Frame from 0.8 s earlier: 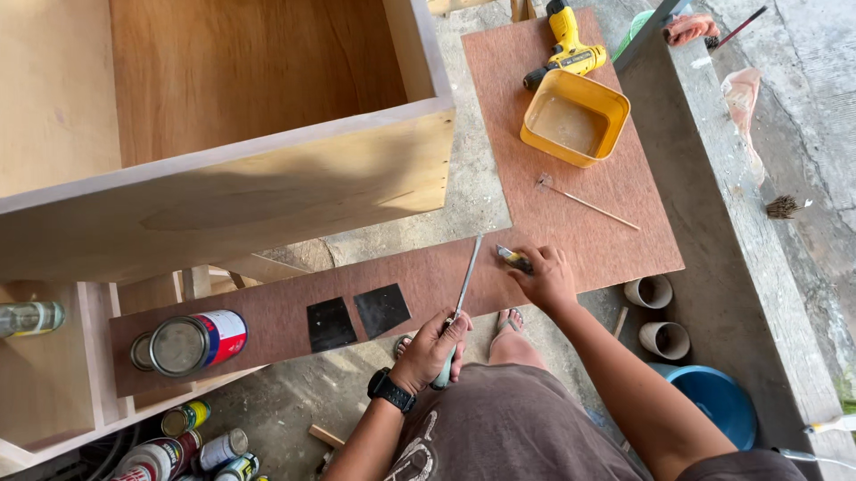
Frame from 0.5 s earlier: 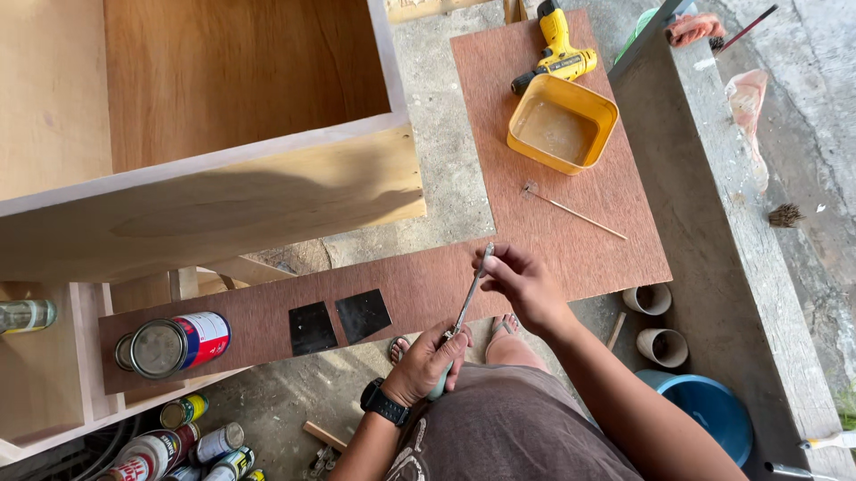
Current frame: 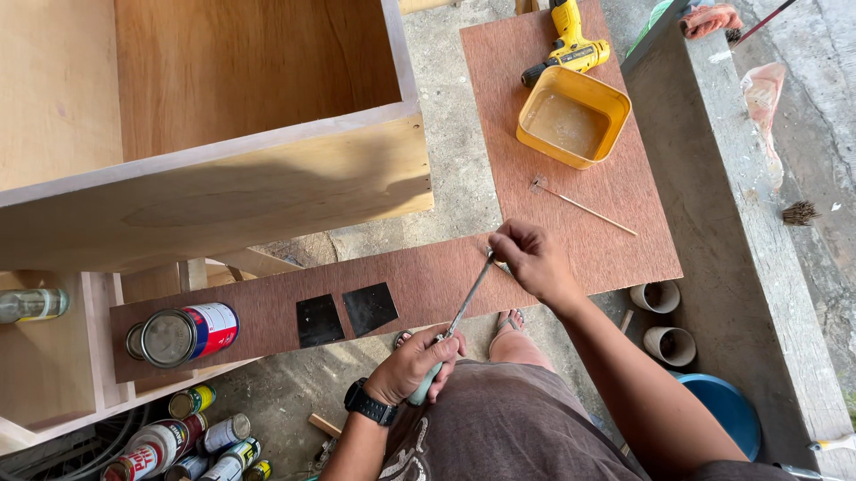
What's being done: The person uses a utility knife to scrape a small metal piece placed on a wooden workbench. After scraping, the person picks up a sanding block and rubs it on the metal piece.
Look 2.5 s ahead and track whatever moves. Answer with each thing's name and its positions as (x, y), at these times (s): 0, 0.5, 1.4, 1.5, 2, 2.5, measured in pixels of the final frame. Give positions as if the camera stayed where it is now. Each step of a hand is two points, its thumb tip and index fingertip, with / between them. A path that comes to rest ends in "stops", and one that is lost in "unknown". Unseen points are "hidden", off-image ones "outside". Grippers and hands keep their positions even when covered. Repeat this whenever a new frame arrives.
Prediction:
screwdriver with pale green handle: (453, 325) (423, 324) (346, 388) (341, 394) (351, 376) (387, 350)
left hand: (457, 342)/(461, 356) (429, 339)/(435, 345) (357, 398)/(352, 388) (355, 402)/(341, 393) (364, 394)/(363, 380) (398, 376)/(403, 360)
right hand: (491, 236)/(498, 255) (455, 243)/(450, 257) (329, 314)/(335, 324) (320, 321)/(321, 328) (350, 309)/(340, 307) (400, 285)/(389, 279)

